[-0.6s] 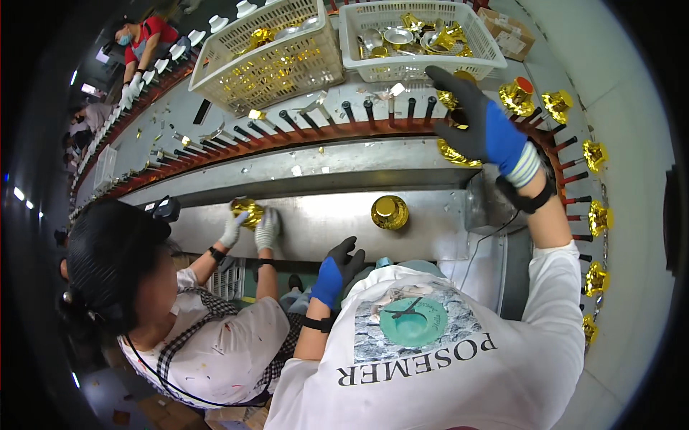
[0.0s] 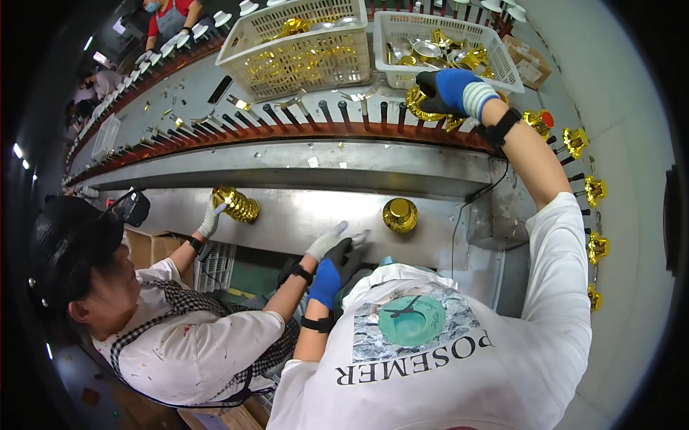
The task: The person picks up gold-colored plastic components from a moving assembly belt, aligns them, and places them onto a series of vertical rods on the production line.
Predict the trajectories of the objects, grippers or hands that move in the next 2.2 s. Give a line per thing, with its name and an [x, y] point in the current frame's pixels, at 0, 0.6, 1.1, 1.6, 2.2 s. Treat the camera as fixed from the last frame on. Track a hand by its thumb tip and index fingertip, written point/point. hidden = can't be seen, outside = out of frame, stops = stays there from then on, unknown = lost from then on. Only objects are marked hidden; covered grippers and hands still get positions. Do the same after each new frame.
gold plastic cup-shaped component: [422, 103] [454, 209] [406, 215] [382, 214] [382, 214]
gold plastic cup-shaped component: [453, 119] [485, 232] [438, 222] [401, 215] [427, 210]
gold plastic cup-shaped component: [404, 96] [404, 96] [404, 96] [404, 96] [338, 102]
gold plastic cup-shaped component: [537, 123] [537, 123] [537, 123] [537, 123] [382, 108]
left hand: [361, 255]/[357, 241] [383, 208]/[413, 214] [360, 253]/[356, 236] [370, 238]/[359, 217] [337, 97]/[320, 81]
right hand: [424, 104]/[427, 86] [460, 217]/[455, 192] [410, 219]/[406, 207] [397, 216]/[391, 193] [376, 110]/[372, 80]

